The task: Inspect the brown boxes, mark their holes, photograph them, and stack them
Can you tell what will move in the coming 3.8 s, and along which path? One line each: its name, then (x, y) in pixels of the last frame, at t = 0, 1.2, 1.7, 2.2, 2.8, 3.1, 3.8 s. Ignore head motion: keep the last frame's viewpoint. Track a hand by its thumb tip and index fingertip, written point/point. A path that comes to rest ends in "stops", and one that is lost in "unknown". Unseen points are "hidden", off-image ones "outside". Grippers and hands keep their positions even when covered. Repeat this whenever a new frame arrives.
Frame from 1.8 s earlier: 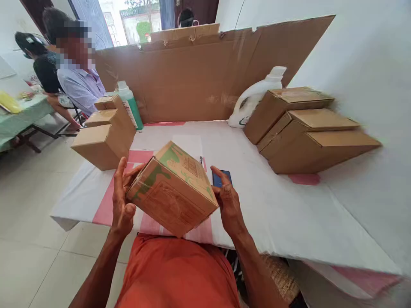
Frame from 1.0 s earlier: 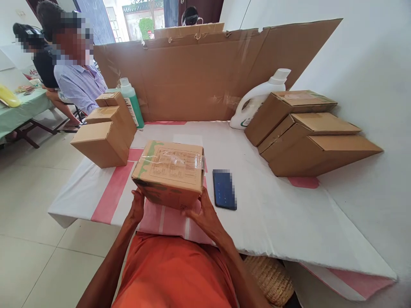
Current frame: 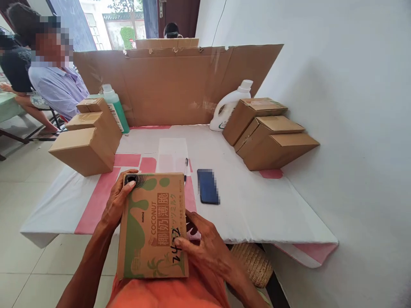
brown box with green coconut print: (154, 225) (160, 234) (166, 224) (164, 226) (165, 225) (167, 225) (163, 225)
black and clear pen: (186, 168) (185, 215) (217, 225) (203, 229) (223, 235) (252, 172) (192, 164)
left hand: (134, 180)/(137, 174) (152, 192)/(158, 180) (160, 209)/(156, 173) (160, 207)/(154, 177) (159, 208)/(154, 177) (154, 207)/(150, 177) (149, 196)/(144, 174)
right hand: (179, 234)/(175, 215) (160, 190)/(156, 183) (189, 190)/(187, 167) (165, 208)/(159, 206) (175, 208)/(171, 207) (200, 154)/(197, 159) (187, 178)/(191, 178)

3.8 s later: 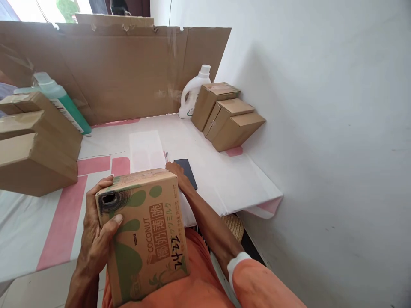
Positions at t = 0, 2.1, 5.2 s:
brown box with green coconut print: (143, 235) (68, 275) (264, 135)
black and clear pen: (167, 157) hidden (165, 166)
blue smartphone: (187, 173) (155, 216) (186, 175)
left hand: (121, 208)/(111, 184) (125, 212)/(117, 184) (265, 177)/(239, 158)
right hand: (164, 172)/(168, 171) (189, 213)/(148, 227) unknown

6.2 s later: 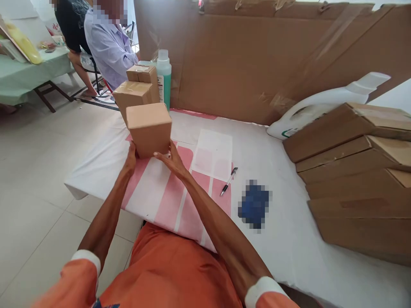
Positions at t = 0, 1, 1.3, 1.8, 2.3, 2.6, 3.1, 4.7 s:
plain brown box with large hole: (150, 129) (209, 179) (210, 179) (218, 193) (257, 229) (273, 273) (301, 305) hidden
black and clear pen: (229, 181) (229, 181) (229, 181) (229, 181) (229, 181) (229, 181) (229, 181) outside
left hand: (129, 139)/(145, 138) (195, 222)/(191, 188) (200, 220)/(182, 179) (182, 197)/(177, 176) (211, 265)/(203, 234) outside/(197, 301) (223, 271)/(244, 255) unknown
right hand: (158, 152)/(169, 137) (248, 191)/(222, 179) (240, 196)/(227, 180) (276, 199)/(242, 184) (267, 203)/(248, 186) (281, 239)/(258, 205) (231, 286)/(241, 251) (274, 260)/(269, 253)

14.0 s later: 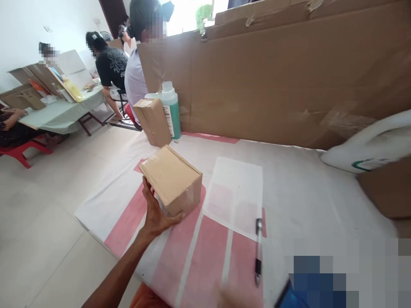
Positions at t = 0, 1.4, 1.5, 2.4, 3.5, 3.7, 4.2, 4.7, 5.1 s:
plain brown box with small hole: (172, 180) (186, 220) (187, 227) (189, 227) outside outside outside outside outside
left hand: (183, 211)/(141, 176) (139, 230)/(160, 206) (139, 236)/(160, 210) (162, 219)/(173, 201) outside/(233, 298) outside outside/(227, 297) outside/(219, 273) outside/(211, 261)
right hand: (226, 277)/(208, 223) (221, 245)/(208, 214) (226, 253)/(213, 219) (207, 235)/(216, 201) outside/(228, 307) outside/(230, 307) outside/(229, 287) (247, 272)/(237, 274) (249, 253)/(255, 266)

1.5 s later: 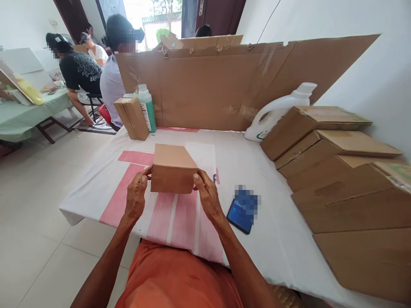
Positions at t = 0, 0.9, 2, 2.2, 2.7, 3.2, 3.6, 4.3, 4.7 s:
plain brown box with small hole: (173, 169) (174, 174) (182, 237) (185, 238) (186, 239) (180, 235) stops
black and clear pen: (215, 180) (215, 180) (215, 180) (215, 180) (215, 180) (215, 180) (217, 187) (245, 215) (246, 220)
left hand: (144, 175)/(154, 166) (157, 164)/(161, 164) (205, 205)/(201, 188) (203, 205)/(202, 195) (200, 201)/(199, 195) (195, 203)/(195, 190) (196, 209)/(190, 189) (199, 213)/(194, 195) (196, 210)/(192, 195)
right hand: (196, 172)/(188, 166) (186, 171)/(189, 159) (194, 216)/(202, 207) (196, 219)/(203, 207) (202, 199)/(200, 192) (209, 186)/(206, 197) (213, 192)/(217, 197) (210, 202)/(209, 204) (209, 208)/(206, 211)

